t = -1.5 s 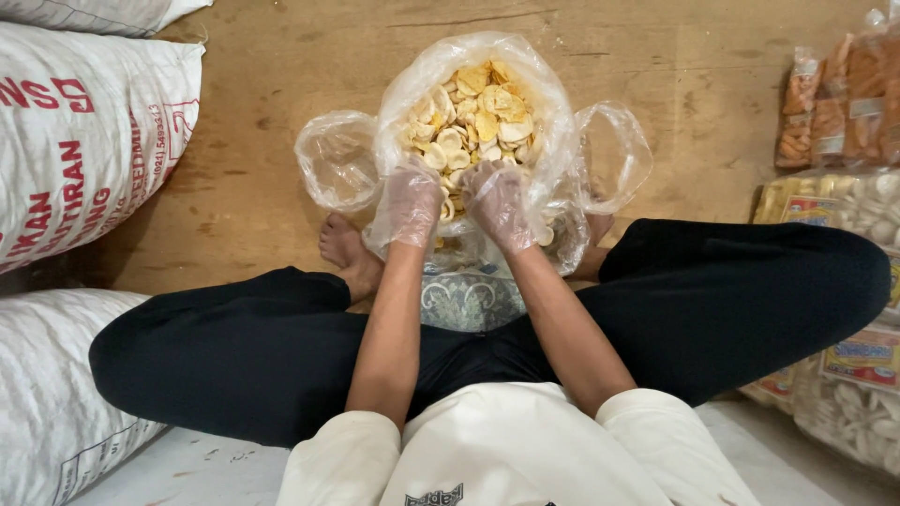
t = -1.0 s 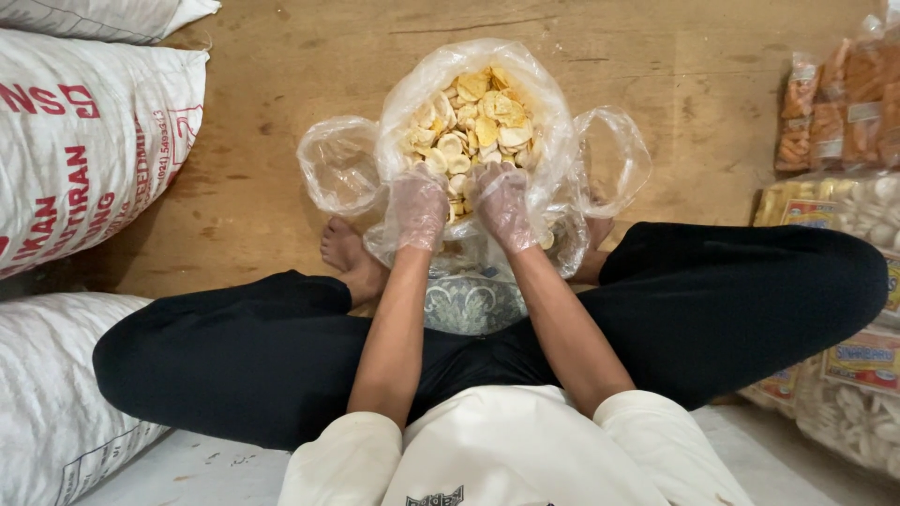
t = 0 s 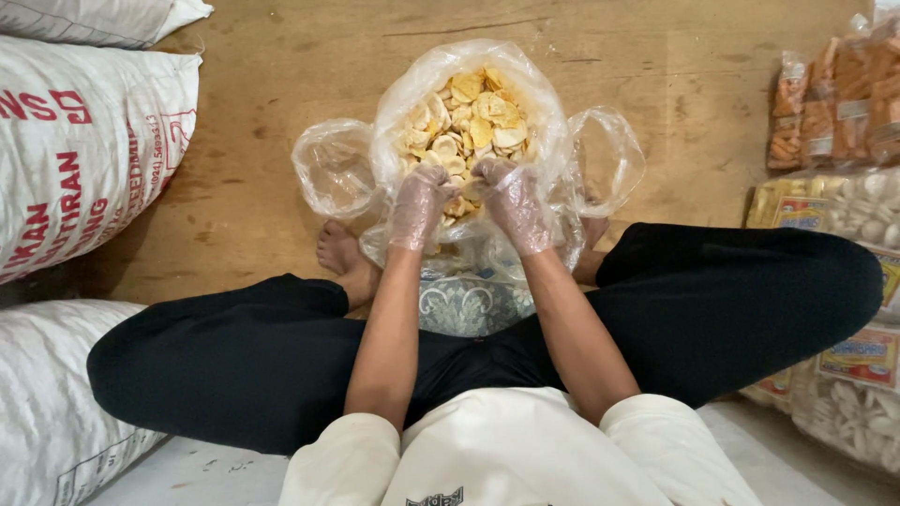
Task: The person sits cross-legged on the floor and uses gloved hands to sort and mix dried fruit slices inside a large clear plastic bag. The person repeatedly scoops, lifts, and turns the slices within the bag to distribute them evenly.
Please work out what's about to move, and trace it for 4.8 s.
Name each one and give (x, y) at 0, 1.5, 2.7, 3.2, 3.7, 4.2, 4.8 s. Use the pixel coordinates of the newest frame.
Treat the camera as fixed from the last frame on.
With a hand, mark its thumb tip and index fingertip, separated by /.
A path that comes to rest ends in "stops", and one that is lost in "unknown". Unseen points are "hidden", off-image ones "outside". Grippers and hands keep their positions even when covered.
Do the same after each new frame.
handful of pale dried slices: (463, 187) (555, 226) hidden hidden hidden hidden hidden
handful of pale dried slices: hidden hidden hidden hidden hidden (463, 168) (503, 185)
left hand: (451, 193)/(447, 189) (517, 222)/(513, 223) (464, 182)/(462, 183) (454, 191)/(449, 185) (459, 185)/(456, 181) (444, 176)/(448, 167) (478, 187)/(480, 181)
right hand: (473, 183)/(470, 178) (565, 226)/(568, 207) (498, 181)/(499, 171) (483, 182)/(483, 173) (481, 186)/(489, 186) (477, 182)/(485, 177) (515, 188)/(520, 182)

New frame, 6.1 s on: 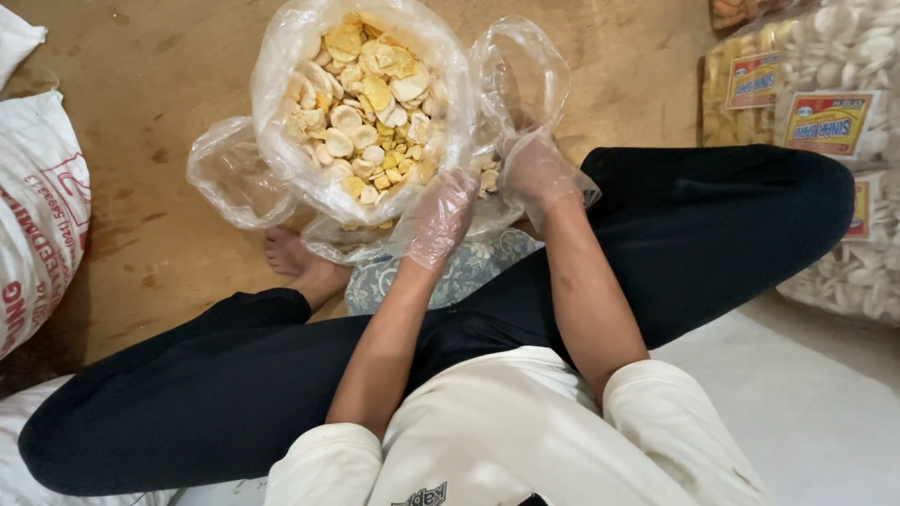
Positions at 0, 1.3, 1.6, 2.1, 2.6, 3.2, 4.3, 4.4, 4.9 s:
handful of yellow dried slices: hidden hidden hidden hidden hidden hidden (379, 192) (372, 190) (360, 192)
left hand: (462, 191)/(468, 185) (468, 188)/(466, 193) (467, 198)/(467, 207) (471, 193)/(467, 195) (478, 205)/(459, 188) (477, 205)/(480, 212) (369, 189)/(368, 190) (363, 187)/(363, 188) (352, 196)/(351, 190)
right hand: (500, 172)/(506, 171) (471, 171)/(482, 172) (464, 168)/(474, 170) (459, 168)/(466, 171) (468, 169)/(473, 172) (490, 174)/(493, 177) (375, 183)/(378, 168) (367, 184)/(371, 167) (358, 186)/(359, 170)

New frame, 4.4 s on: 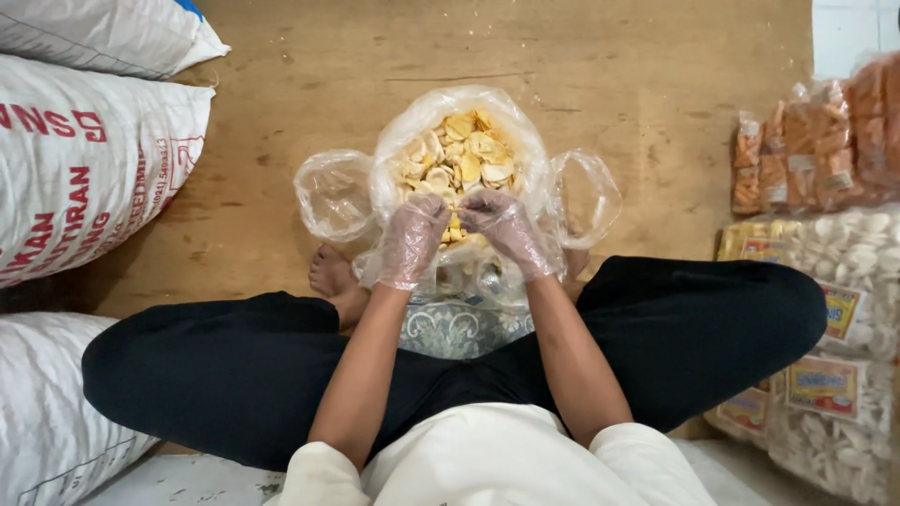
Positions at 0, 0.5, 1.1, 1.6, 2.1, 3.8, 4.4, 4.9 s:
handful of yellow dried slices: (454, 221) (446, 219) (445, 229) (425, 263) (426, 270) hidden hidden hidden
left hand: (449, 217)/(447, 218) (440, 219)/(440, 215) (444, 221)/(440, 219) (424, 241)/(416, 242) (409, 258)/(387, 258) (430, 233)/(427, 225) (424, 235)/(424, 235) (446, 237)/(444, 238)
right hand: (455, 214)/(460, 204) (446, 214)/(449, 203) (449, 217)/(450, 207) (425, 257)/(427, 250) (424, 271)/(423, 266) (483, 228)/(480, 234) (482, 233)/(476, 236) (471, 235)/(471, 236)

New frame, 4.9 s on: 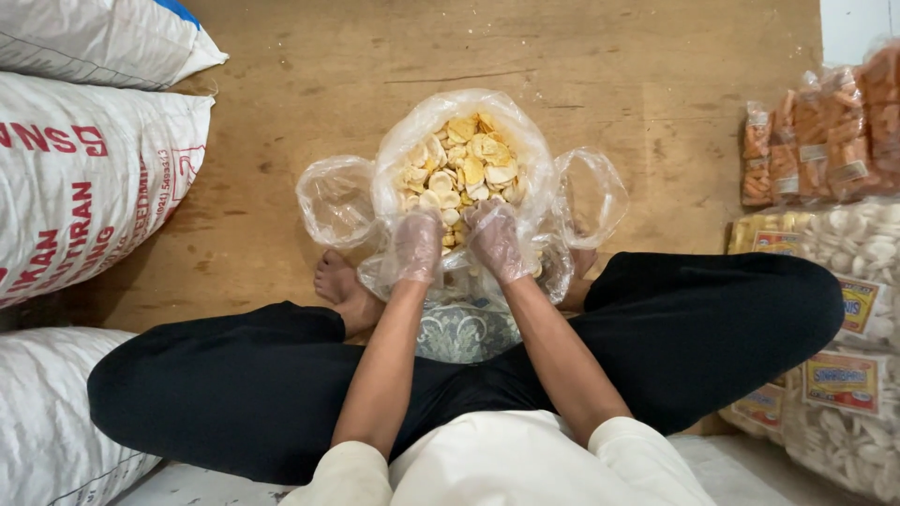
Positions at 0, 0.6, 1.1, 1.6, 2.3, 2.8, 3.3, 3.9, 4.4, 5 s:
handful of yellow dried slices: hidden (457, 210) (456, 208) (443, 221) (418, 253) hidden hidden hidden hidden hidden
handful of pale dried slices: hidden hidden hidden hidden hidden hidden hidden hidden (443, 193) (520, 221)
left hand: (441, 235)/(439, 236) (449, 215)/(444, 210) (445, 210)/(438, 206) (430, 219)/(428, 219) (349, 242)/(346, 253) (419, 221)/(419, 226) (427, 201)/(427, 191) (428, 204)/(431, 204) (441, 202)/(434, 193) (514, 227)/(512, 223)
right hand: (466, 232)/(466, 233) (474, 184)/(481, 182) (469, 182)/(470, 186) (460, 215)/(463, 211) (427, 259)/(429, 253) (438, 230)/(442, 228) (450, 194)/(451, 187) (439, 199)/(444, 195) (449, 195)/(453, 192) (526, 216)/(537, 219)

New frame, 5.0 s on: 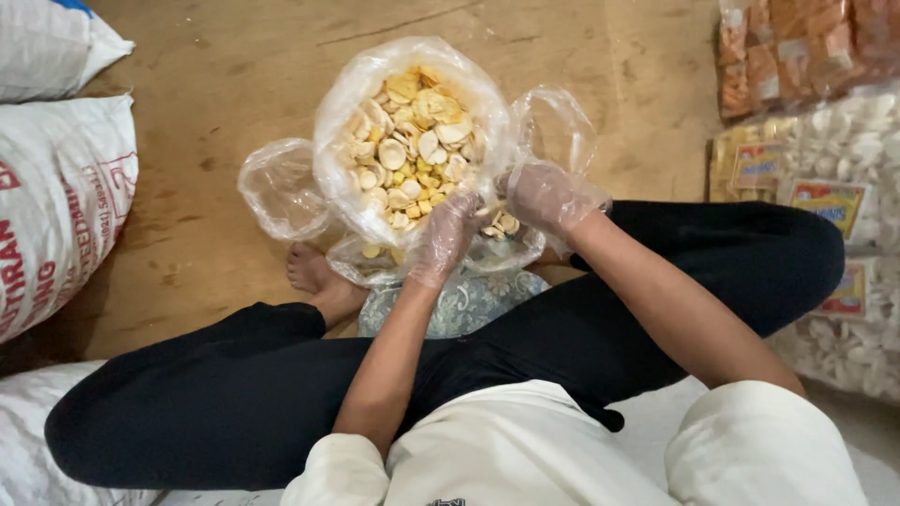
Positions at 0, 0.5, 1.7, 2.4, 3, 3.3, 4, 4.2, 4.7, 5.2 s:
handful of pale dried slices: (491, 205) (505, 221) hidden hidden hidden hidden hidden hidden hidden hidden
handful of pale dried slices: hidden hidden hidden hidden (437, 183) (446, 183) (504, 201) (511, 212) hidden hidden
left hand: (486, 214)/(483, 209) (492, 232)/(494, 225) (410, 187)/(411, 186) (415, 177)/(411, 189) (427, 198)/(425, 198) (442, 193)/(440, 192) (491, 206)/(490, 205) (513, 224)/(513, 221) (508, 228)/(514, 216) (483, 203)/(482, 193)
right hand: (497, 199)/(509, 200) (505, 212)/(512, 215) (452, 182)/(458, 179) (459, 166)/(466, 173) (451, 174)/(456, 174) (461, 171)/(466, 170) (505, 194)/(518, 193) (505, 206)/(524, 196) (518, 206)/(525, 202) (481, 195)/(487, 191)

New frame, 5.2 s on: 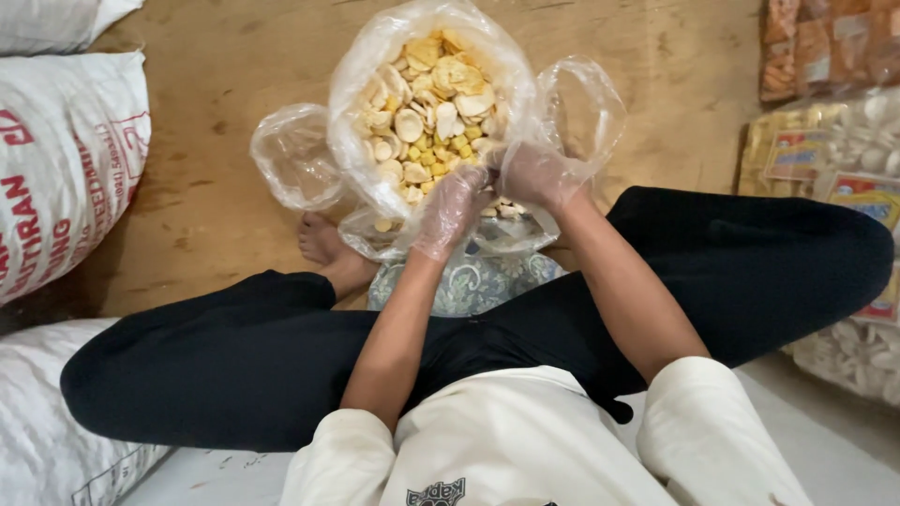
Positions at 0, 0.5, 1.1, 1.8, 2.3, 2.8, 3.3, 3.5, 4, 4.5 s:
handful of pale dried slices: hidden hidden hidden hidden (429, 152) (434, 145) (482, 149) (504, 169) (520, 181) (516, 182)
left hand: (496, 197)/(496, 186) (393, 167)/(393, 153) (389, 157)/(391, 155) (393, 163)/(396, 167) (398, 163)/(403, 168) (419, 148)/(410, 145) (477, 159)/(467, 152) (498, 173)/(489, 171) (509, 187)/(505, 193) (510, 200)/(509, 189)
right hand: (494, 188)/(501, 183) (431, 160)/(435, 154) (420, 166)/(425, 162) (421, 159)/(427, 156) (428, 152)/(430, 145) (447, 147)/(449, 136) (501, 146)/(506, 136) (525, 155)/(524, 152) (531, 169)/(537, 172) (517, 172)/(533, 168)

